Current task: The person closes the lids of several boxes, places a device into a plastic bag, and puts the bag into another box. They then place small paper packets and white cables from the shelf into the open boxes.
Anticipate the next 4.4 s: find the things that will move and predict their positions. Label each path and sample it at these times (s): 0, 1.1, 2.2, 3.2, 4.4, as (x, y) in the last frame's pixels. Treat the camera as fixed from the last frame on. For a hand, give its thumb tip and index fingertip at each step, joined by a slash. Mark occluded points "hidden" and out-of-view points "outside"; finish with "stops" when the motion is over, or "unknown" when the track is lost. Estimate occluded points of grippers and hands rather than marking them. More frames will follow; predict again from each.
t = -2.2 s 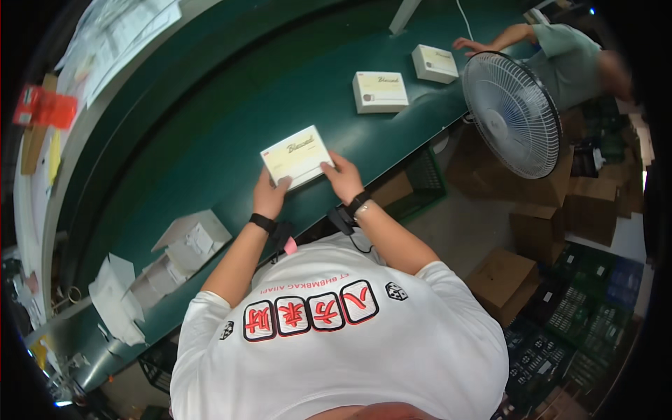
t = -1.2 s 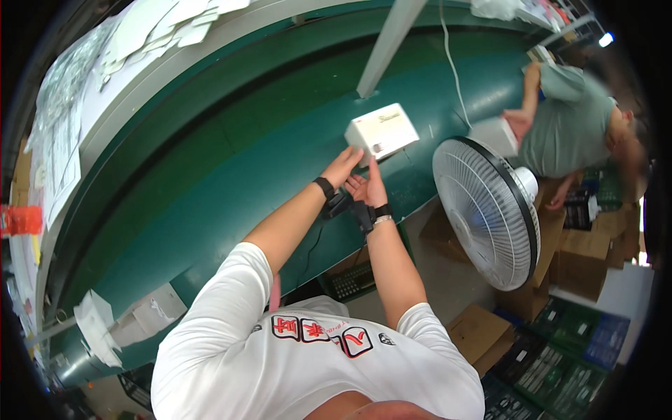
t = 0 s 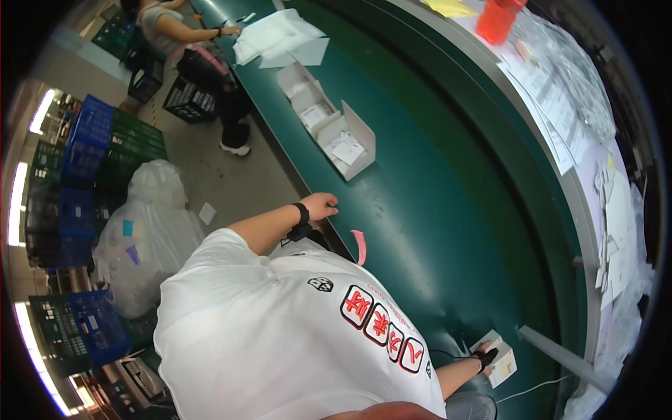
closed white Blessed box: (497, 359) (503, 393) (494, 360) stops
white carton with hinged lid: (349, 145) (349, 145) (374, 168) (369, 160) (369, 160)
white carton with hinged lid: (315, 111) (315, 111) (344, 132) (348, 147) (348, 147)
white carton with hinged lid: (296, 82) (296, 82) (310, 92) (307, 102) (326, 121)
small white paper packet: (348, 150) (348, 150) (348, 150) (348, 150) (334, 140)
left hand: (335, 212)/(335, 203) (307, 217)/(305, 210) (323, 126)/(327, 118) (310, 136)/(314, 125) (315, 118)/(319, 114)
right hand: (497, 365)/(496, 355) (501, 380)/(498, 374) (377, 200)/(389, 196) (369, 196)/(383, 191) (339, 156)/(346, 149)

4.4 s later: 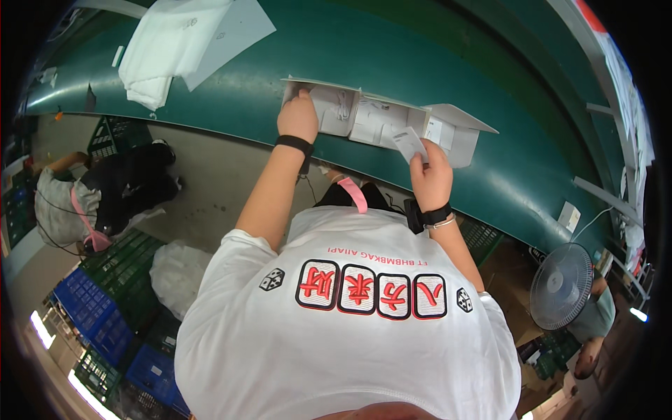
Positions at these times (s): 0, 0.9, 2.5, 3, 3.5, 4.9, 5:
white carton with hinged lid: (452, 136) (435, 116) (447, 132) (447, 132) (443, 123) (482, 132) (489, 131)
white carton with hinged lid: (384, 122) (384, 122) (384, 122) (385, 124) (384, 113) (432, 117) (440, 118)
small white paper packet: (410, 144) (417, 124) (380, 116) (433, 133) stops
left hand: (306, 108)/(303, 99) (352, 133)/(346, 112) (251, 339)/(260, 322) outside (295, 208)/(298, 193) (399, 122)/(402, 114) (406, 122)/(409, 115)
right hand: (419, 155)/(420, 141) (406, 132)/(414, 108) (397, 134)/(391, 128) (399, 141)/(414, 122) (407, 128)/(415, 125) (447, 141)/(453, 142) (455, 137)/(460, 137)

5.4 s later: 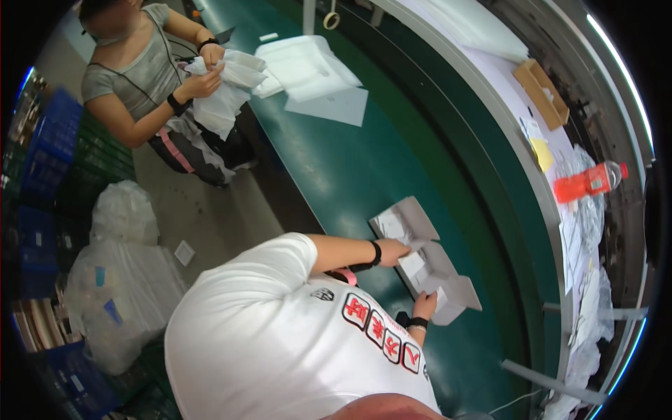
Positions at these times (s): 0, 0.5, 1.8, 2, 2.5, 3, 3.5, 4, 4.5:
white carton with hinged lid: (452, 298) (436, 313) stops
white carton with hinged lid: (424, 267) (414, 277) stops
white device in translucent bag: hidden hidden (343, 246) (336, 288) (378, 341) (402, 357) (399, 353) (428, 307) (420, 308)
left hand: (396, 263)/(402, 258) (317, 237)/(317, 225) (311, 242)/(326, 202) (318, 274)/(339, 266) (357, 331)/(358, 346) (383, 348)/(389, 353) (388, 352)/(407, 346) (410, 304)/(422, 288) (407, 312)/(420, 296)
right hand: (421, 291)/(427, 291) (396, 259)/(404, 248) (377, 251)/(374, 242) (385, 301)/(384, 288) (421, 374)/(424, 366) (435, 354)/(436, 353) (398, 367)/(412, 352) (425, 321)/(444, 310) (422, 309)/(434, 299)

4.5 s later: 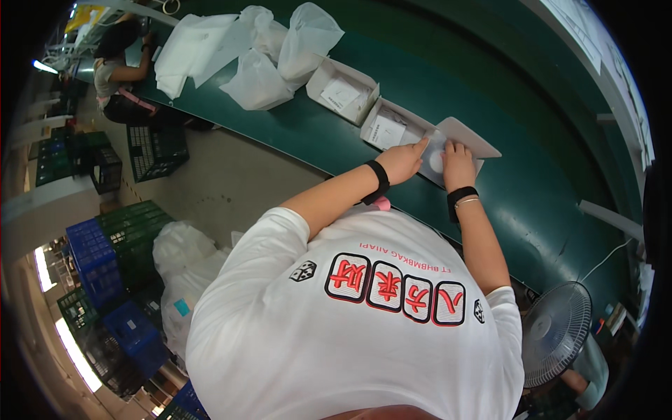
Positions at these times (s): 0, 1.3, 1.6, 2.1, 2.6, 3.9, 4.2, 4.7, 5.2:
white carton with hinged lid: (393, 127) (393, 127) (393, 127) (393, 127) (393, 127) (441, 166) (443, 164) (448, 172) (491, 174)
white device in translucent bag: (438, 155) (511, 183) stops
white device in translucent bag: (257, 86) (366, 142) (383, 143) (420, 153) (426, 179) (433, 163) (430, 163) (445, 172) (486, 174)
white device in translucent bag: (304, 49) (304, 49) (304, 49) (304, 49) (304, 49) (304, 49) (304, 49) (377, 69) (348, 99)
left hand: (419, 164)/(423, 140) (358, 152)/(370, 127) (370, 154)/(383, 123) (379, 119)/(406, 141) (388, 168)/(419, 156) (397, 157)/(402, 150) (403, 167)/(411, 159) (363, 100)/(348, 75) (330, 103)/(330, 91)
right hand: (443, 157)/(448, 139) (389, 117)/(390, 102) (414, 89)/(396, 84) (475, 136)/(459, 145) (457, 167)/(450, 160) (424, 175)/(434, 153) (429, 176)/(440, 159) (441, 192)/(451, 181) (424, 164)/(425, 146)

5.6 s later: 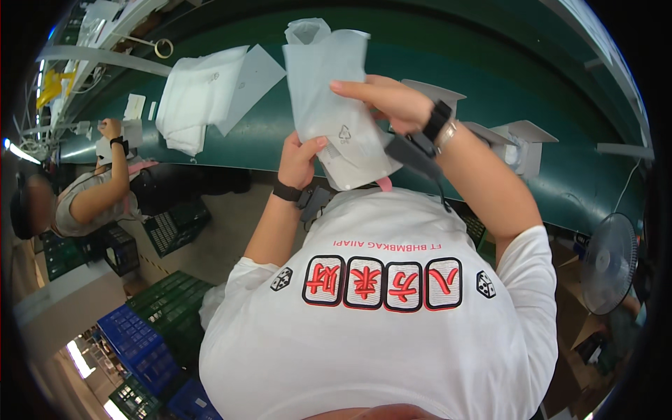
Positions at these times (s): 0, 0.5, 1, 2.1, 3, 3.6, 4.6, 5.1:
white carton with hinged lid: (521, 149) (521, 149) (521, 149) (521, 149) (521, 149) (521, 149) (500, 146) (470, 135)
white carton with hinged lid: (434, 98) (434, 98) (434, 98) (434, 98) (410, 116) (416, 126) (273, 101) (273, 101)
white device in translucent bag: (344, 131) (370, 148) (381, 146) (409, 111) (396, 128) (400, 130) (273, 102) (273, 102)
left hand: (323, 140)/(324, 123) (338, 133)/(355, 122) (349, 130)/(381, 142) (382, 124)/(375, 98) (371, 134)/(370, 117) (377, 144)/(375, 122) (444, 188)/(457, 163) (442, 170)/(465, 141)
right hand: (340, 85)/(348, 86) (379, 71)/(372, 78) (412, 99)/(398, 97) (424, 159)/(430, 123) (402, 134)/(395, 115) (411, 139)/(411, 127) (516, 173)/(524, 160) (480, 163)/(481, 142)

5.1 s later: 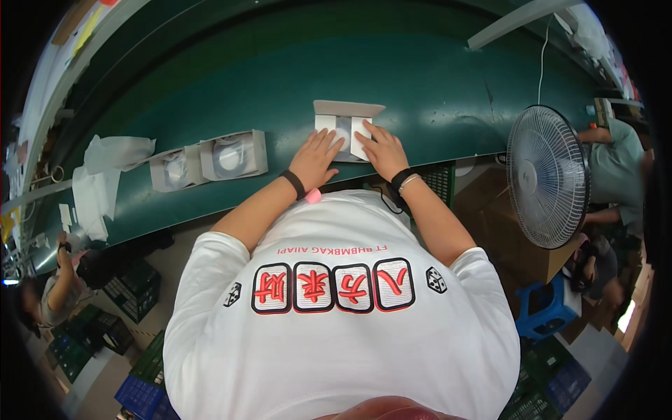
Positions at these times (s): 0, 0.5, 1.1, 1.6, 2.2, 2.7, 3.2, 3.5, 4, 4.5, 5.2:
white carton with hinged lid: (345, 132) (331, 126) (334, 130) (332, 125) (332, 138) stops
left hand: (336, 172)/(345, 139) (327, 153)/(344, 126) (317, 167)/(324, 148) (318, 150)/(322, 125) (320, 163)/(322, 140) (323, 162)/(327, 138) (327, 165)/(333, 141) unknown
right hand: (366, 151)/(360, 134) (366, 100)/(363, 98) (357, 146)/(356, 128) (353, 145)/(356, 131) (356, 159)/(362, 150) (355, 158)/(361, 150) (357, 161)/(359, 151) (358, 161)/(359, 150) (361, 159)/(361, 149) (360, 159)/(360, 148) (354, 159)/(354, 148)

